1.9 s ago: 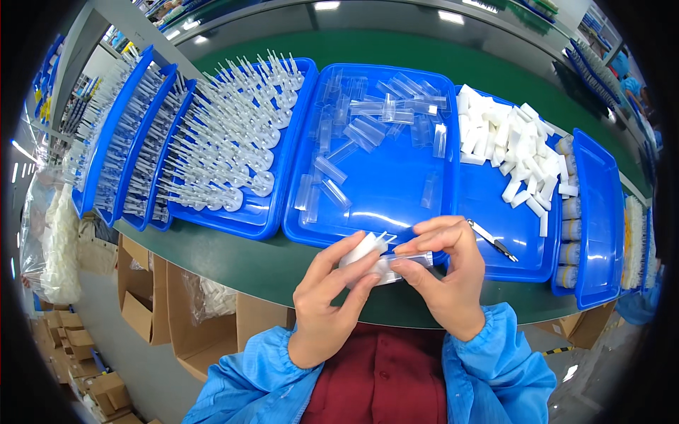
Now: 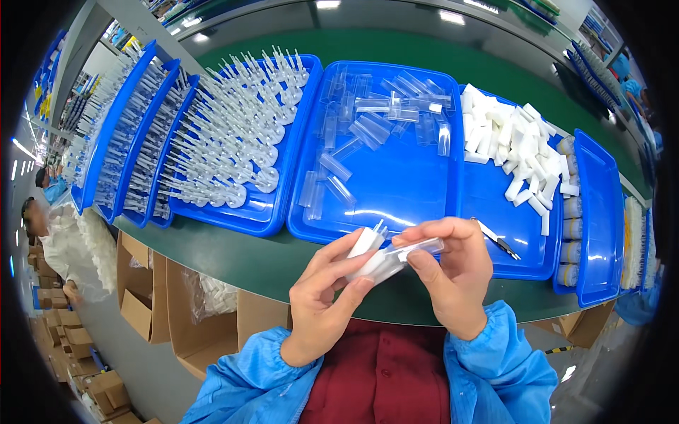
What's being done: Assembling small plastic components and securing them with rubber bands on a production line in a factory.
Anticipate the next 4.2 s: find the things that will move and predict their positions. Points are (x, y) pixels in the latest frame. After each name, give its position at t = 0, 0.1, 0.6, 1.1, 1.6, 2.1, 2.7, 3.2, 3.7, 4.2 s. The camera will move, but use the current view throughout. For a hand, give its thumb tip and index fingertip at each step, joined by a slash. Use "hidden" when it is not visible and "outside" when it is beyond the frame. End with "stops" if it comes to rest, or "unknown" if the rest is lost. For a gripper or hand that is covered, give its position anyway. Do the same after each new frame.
white and clear cylindrical assembly: (372, 255) (374, 257) (379, 259) (390, 252) (361, 258) (329, 253) (363, 261) (366, 256) (378, 251) (395, 282)
clear plastic sleeve: (419, 249) (417, 261) (403, 257) (402, 256) hidden hidden hidden hidden hidden hidden
clear plastic sleeve: (341, 191) (341, 191) (341, 191) (341, 191) (341, 191) (363, 214) (399, 252) (391, 249) (388, 255) hidden
left hand: (367, 277)/(371, 250) (369, 276)/(372, 257) (377, 279)/(375, 249) (388, 298)/(376, 239) (353, 270)/(350, 242) (329, 273)/(324, 247) (360, 279)/(361, 253) (363, 272)/(363, 243) (378, 296)/(364, 232) (382, 281)/(394, 259)
right hand: (408, 256)/(425, 228) (405, 269)/(424, 243) (396, 260)/(404, 228) (384, 274)/(405, 218) (371, 293)/(377, 232) (369, 217)/(358, 179) (383, 259)/(405, 231) (382, 260)/(393, 228) (373, 271)/(391, 209) (390, 307)/(393, 252)

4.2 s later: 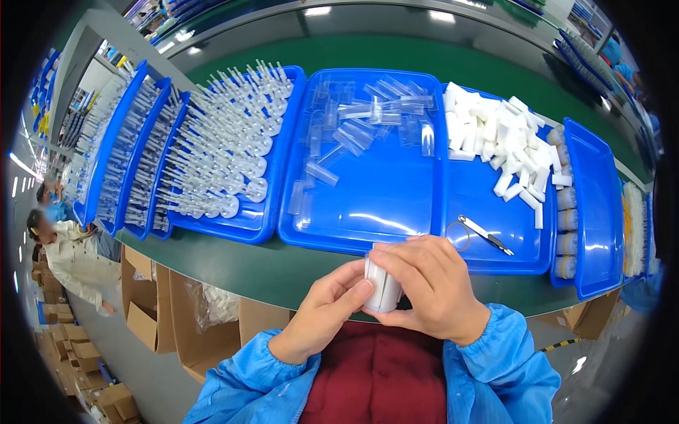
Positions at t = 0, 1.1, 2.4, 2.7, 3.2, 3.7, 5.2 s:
white and clear cylindrical assembly: (382, 283) (367, 270) (385, 256) (424, 279) (433, 288) (404, 280) (404, 290)
yellow rubber band: (457, 235) (458, 231) (442, 231) (432, 243) (416, 261) (403, 275) (404, 285)
left hand: (369, 282)/(382, 260) (403, 289)/(390, 275) (418, 260)/(400, 220) (452, 290)/(437, 246) (425, 279)/(406, 201) (397, 318)/(388, 241) (390, 320)/(398, 260)
right hand: (379, 308)/(376, 254) (462, 222)/(466, 216) (545, 196)/(503, 184) (441, 243)/(446, 175) (403, 306)/(412, 261) (415, 326)/(429, 256) (410, 328)/(414, 250)

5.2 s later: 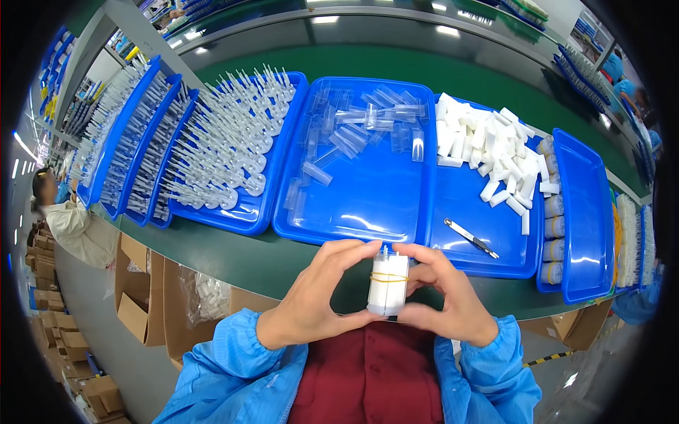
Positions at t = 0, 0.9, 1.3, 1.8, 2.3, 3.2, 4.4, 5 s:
white and clear cylindrical assembly: (388, 283) (581, 160) (569, 148) stops
round plastic base with prongs: hidden hidden hidden hidden hidden hidden (384, 269) (386, 284)
yellow rubber band: (388, 278) (581, 160) (570, 148) stops
white wedge piece: hidden hidden hidden hidden hidden hidden (451, 235) (411, 267)
left hand: (375, 313)/(382, 252) (362, 284)/(344, 222) (314, 253)/(303, 211) (322, 251)/(317, 213) (321, 259)/(319, 226) (254, 218)/(261, 203) (379, 278)/(384, 258) (378, 287)/(390, 270)
right hand: (392, 320)/(399, 245) (579, 161)/(593, 150) (577, 148)/(590, 133) (486, 173)/(501, 151) (537, 185)/(535, 156) (513, 129)/(514, 125) (458, 235)/(460, 214) (430, 257)/(426, 239)

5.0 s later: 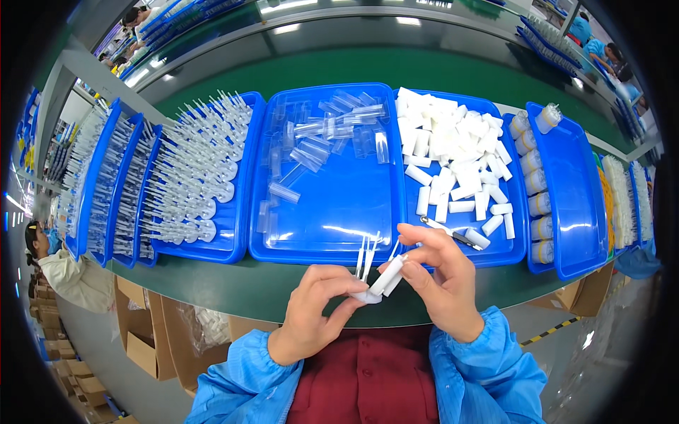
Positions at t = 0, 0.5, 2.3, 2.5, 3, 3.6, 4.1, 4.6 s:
round plastic base with prongs: (366, 295) (356, 289) (374, 303) (371, 303) (370, 292) (385, 292) (380, 294) (371, 292)
white wedge piece: (386, 276) (369, 269) hidden hidden hidden hidden hidden hidden
white wedge piece: (492, 225) (492, 225) (392, 270) (386, 281) (379, 269) hidden hidden hidden
white wedge piece: (481, 207) (481, 207) (481, 207) (481, 207) (480, 206) (451, 217) (380, 273) (387, 269)
left hand: (360, 297)/(366, 282) (350, 293)/(359, 280) (362, 316)/(385, 304) (362, 312)/(377, 299) (365, 296)/(364, 290) (371, 307)/(390, 293) (363, 309)/(377, 293) (360, 296)/(365, 289)
right hand: (404, 263)/(398, 245) (478, 235)/(470, 217) (410, 263)/(398, 246) (399, 278)/(385, 264) (473, 225)/(479, 203) (454, 223)/(458, 200) (396, 271)/(387, 257) (443, 250)/(446, 230)

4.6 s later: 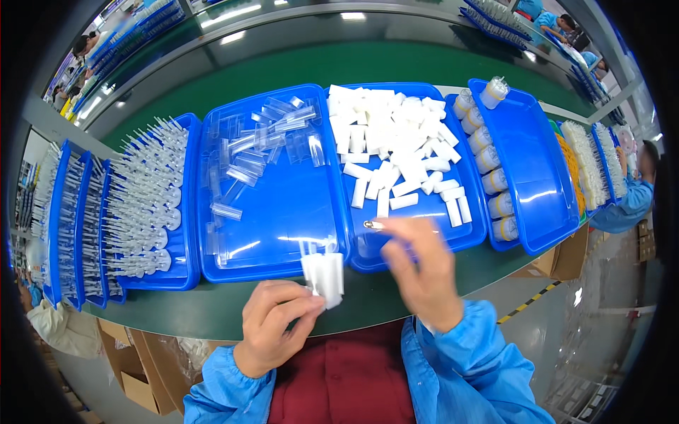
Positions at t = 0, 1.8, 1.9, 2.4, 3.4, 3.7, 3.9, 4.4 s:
round plastic base with prongs: (324, 300) (336, 305) (336, 306) (331, 303) (306, 287) (310, 285) (330, 301) (328, 302)
white wedge piece: (454, 213) (323, 261) (322, 265) (315, 288) hidden hidden hidden hidden
white wedge piece: (465, 210) (465, 210) (465, 210) (465, 210) (456, 217) (417, 216) (360, 219) (330, 263)
left hand: (315, 305)/(314, 298) (325, 325)/(341, 310) (327, 327)/(344, 313) (322, 314)/(326, 304) (307, 300)/(310, 286) (305, 307)/(315, 286) (318, 320)/(334, 306) (316, 324)/(335, 306)
right hand: (392, 246)/(390, 226) (345, 246)/(335, 238) (343, 248)/(333, 240) (337, 274)/(318, 265) (459, 222)/(460, 205) (425, 218)/(422, 197) (369, 218)/(370, 194) (346, 259)/(344, 238)

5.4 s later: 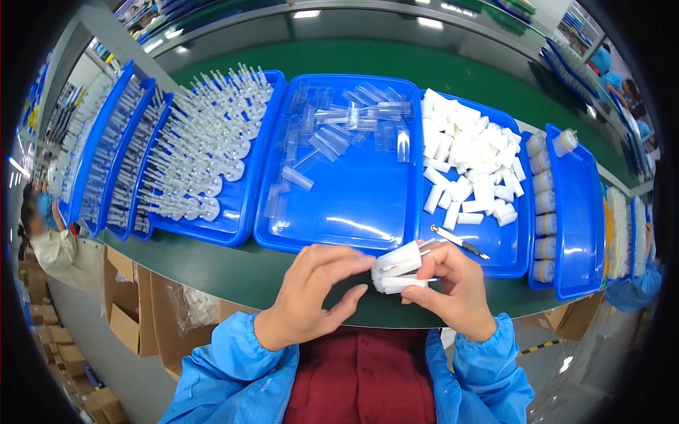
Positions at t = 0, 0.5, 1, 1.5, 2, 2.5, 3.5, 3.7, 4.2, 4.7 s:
round plastic base with prongs: (381, 275) (362, 279) (349, 267) (317, 254) (288, 263) (320, 264) (333, 268) (337, 270) (352, 267) (358, 276)
clear plastic sleeve: (297, 178) (297, 178) (297, 178) (297, 178) (319, 190) (369, 244) (388, 260) (381, 264) (392, 255) hidden
left hand: (360, 289)/(367, 259) (362, 273)/(378, 257) (342, 262)/(360, 245) (331, 270)/(333, 239) (304, 278)/(300, 251) (334, 281)/(331, 252) (354, 283)/(348, 262) (355, 286)/(353, 266) (355, 287)/(340, 242) (352, 298)/(344, 261)
right hand: (403, 296)/(418, 275) (384, 298)/(395, 276) (376, 281)/(359, 269) (383, 230)/(373, 212) (324, 201)/(316, 180) (365, 236)/(385, 222) (377, 259)/(395, 245) (373, 255)/(392, 242) (386, 253)/(414, 225) (366, 291)/(390, 250)

